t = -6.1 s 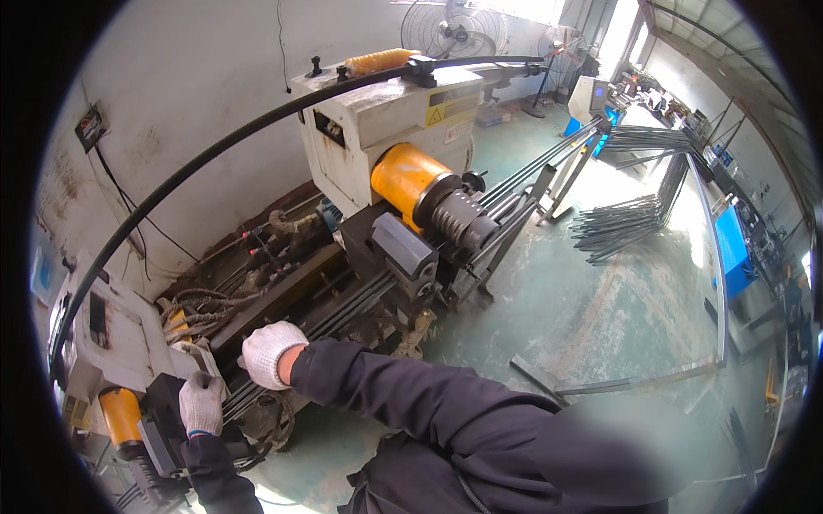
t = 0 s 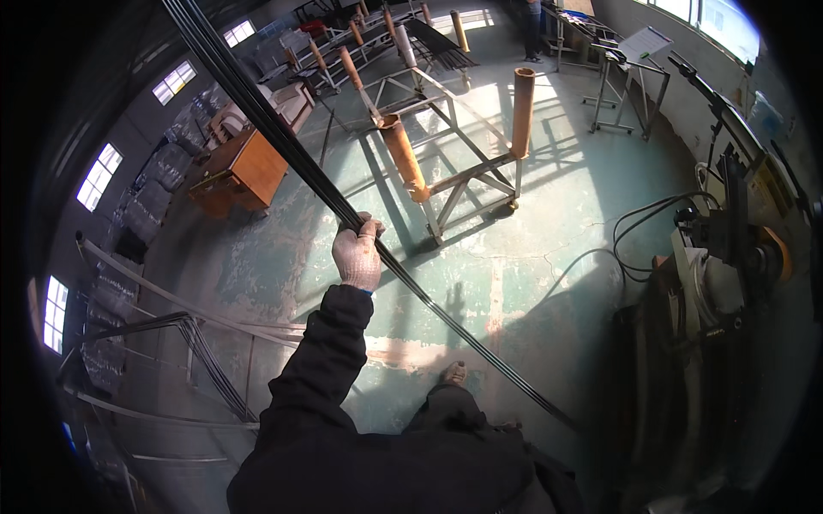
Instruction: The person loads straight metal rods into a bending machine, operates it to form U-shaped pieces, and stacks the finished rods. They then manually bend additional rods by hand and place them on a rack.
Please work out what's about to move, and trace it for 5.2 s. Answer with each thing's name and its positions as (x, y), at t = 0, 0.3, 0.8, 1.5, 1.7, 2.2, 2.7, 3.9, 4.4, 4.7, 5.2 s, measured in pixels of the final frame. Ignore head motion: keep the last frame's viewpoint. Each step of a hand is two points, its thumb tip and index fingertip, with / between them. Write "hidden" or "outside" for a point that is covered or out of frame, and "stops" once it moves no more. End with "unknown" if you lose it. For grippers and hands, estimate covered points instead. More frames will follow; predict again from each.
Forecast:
thick bundle of black metal rods: (473, 344) (401, 321) (354, 291) (296, 243) (280, 236) (246, 235) (222, 236) (206, 231) (219, 221) (223, 217) (221, 212)
left hand: (371, 220)/(371, 218) (267, 239)/(267, 238) (221, 241)/(223, 241) (183, 232)/(181, 232) (177, 229)/(175, 229) (166, 223)/(167, 226) (155, 226)/(155, 227) (161, 223)/(161, 225) (174, 206)/(175, 206) (177, 202)/(178, 202) (179, 195)/(179, 195)
right hand: (700, 503)/(699, 499) (668, 395)/(673, 395) (555, 256)/(554, 252) (392, 154)/(394, 157) (360, 151)/(361, 155) (311, 154)/(313, 157) (268, 160)/(271, 163) (224, 176)/(225, 177) (234, 182)/(236, 184) (233, 179)/(234, 181) (229, 170)/(231, 171)

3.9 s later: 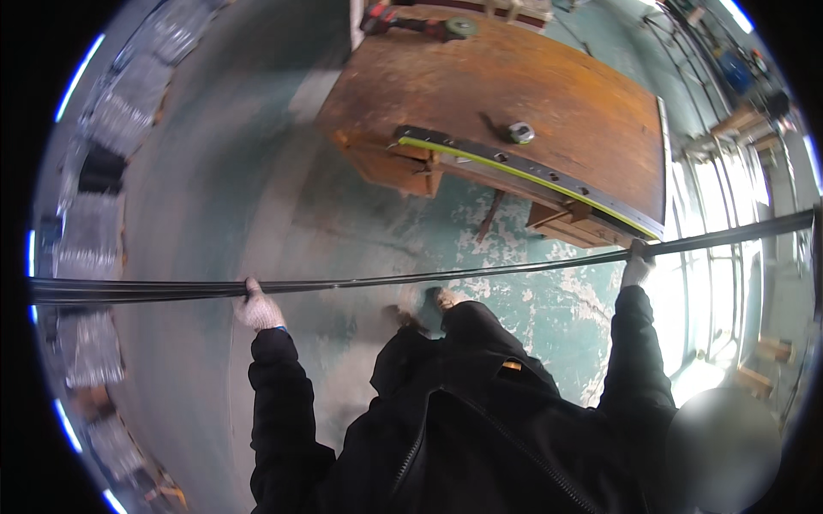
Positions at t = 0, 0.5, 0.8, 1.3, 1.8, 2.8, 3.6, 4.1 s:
thick bundle of black metal rods: (428, 276) (454, 242) (475, 239) (487, 236) (486, 227) (468, 231) stops
left hand: (248, 278)/(249, 278) (291, 190)/(292, 187) (297, 170)/(299, 168) (311, 144)/(310, 142) (316, 121)/(314, 119) (321, 179)/(316, 174) (258, 273)/(261, 273) (223, 215)/(225, 215)
right hand: (638, 241)/(637, 241) (643, 261)/(639, 262) (651, 261)/(647, 262) (670, 253)/(668, 253) (671, 242)/(671, 242) (624, 277)/(630, 286) (414, 272)/(421, 271) (329, 178)/(337, 183)

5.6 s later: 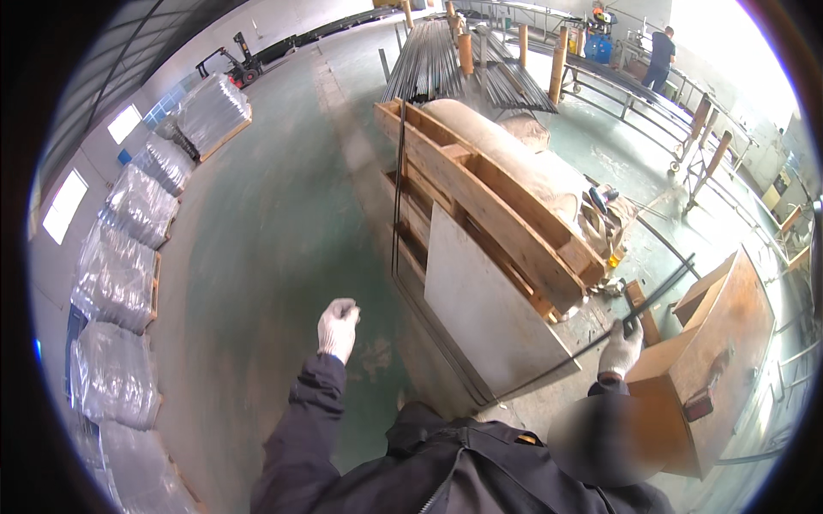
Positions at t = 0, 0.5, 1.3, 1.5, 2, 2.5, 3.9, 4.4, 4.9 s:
thin bundle of bent black metal rods: (437, 343) (420, 318) (430, 333) (443, 389) (478, 513) outside outside outside outside
left hand: (355, 308)/(354, 305) (375, 136)/(370, 134) (366, 149)/(369, 148) (388, 172)/(392, 171) (592, 362)/(598, 358) outside/(679, 511) outside outside outside
right hand: (620, 322)/(634, 318) (610, 373)/(613, 370) (542, 505)/(543, 505) outside unknown

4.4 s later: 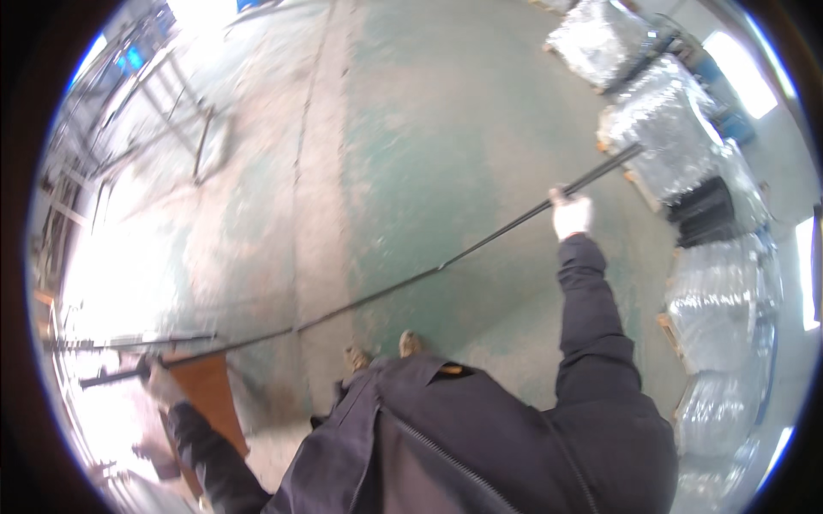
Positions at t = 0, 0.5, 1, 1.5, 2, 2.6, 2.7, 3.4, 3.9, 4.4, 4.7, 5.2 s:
thin bundle of bent black metal rods: (369, 299) (386, 298) (384, 291) (372, 276) (341, 183) (381, 111) (394, 115) (423, 121) (430, 119) (433, 118) (437, 111) (435, 168)
left hand: (147, 355)/(147, 351) (144, 347)/(144, 343) (131, 349)/(129, 348) (124, 314)/(124, 311) (129, 268)/(129, 267) (201, 330)/(198, 332) (231, 360)/(229, 362) (404, 424)/(401, 426) (420, 425)/(416, 426) (413, 446)/(411, 451) (410, 437)/(423, 449) (417, 380)/(419, 382)
right hand: (553, 188)/(559, 200) (558, 177)/(560, 179) (555, 175)/(559, 185) (557, 157)/(565, 168) (532, 89)/(544, 107) (452, 29)/(454, 34) (440, 27)/(444, 32) (409, 32)/(409, 34) (409, 32)/(410, 34) (417, 24)/(418, 26) (416, 21)/(419, 27) (411, 26)/(410, 28)

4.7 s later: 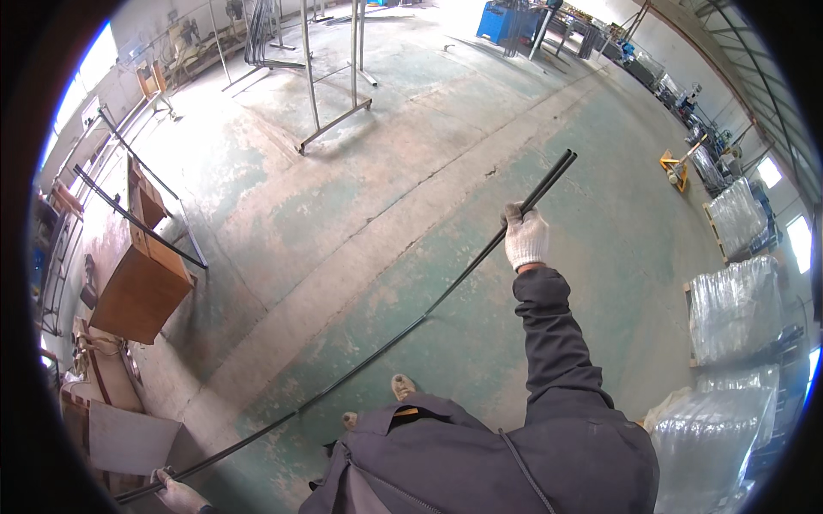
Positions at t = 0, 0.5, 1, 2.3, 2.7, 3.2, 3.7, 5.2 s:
thin bundle of bent black metal rods: (363, 364) (309, 404) (306, 414) (348, 374) (360, 366) (361, 362) (293, 355) (142, 178)
left hand: (153, 469)/(157, 478) (165, 464)/(168, 466) (169, 462)/(167, 463) (157, 464)/(159, 462) (153, 456)/(154, 460) (162, 460)/(164, 460) (124, 438)/(122, 438) (64, 323)/(67, 324)
right hand: (506, 203)/(511, 211) (522, 196)/(524, 197) (523, 189)/(525, 200) (500, 202)/(504, 207) (495, 198)/(502, 209) (495, 204)/(499, 209) (473, 135)/(467, 148) (222, 66)/(224, 77)

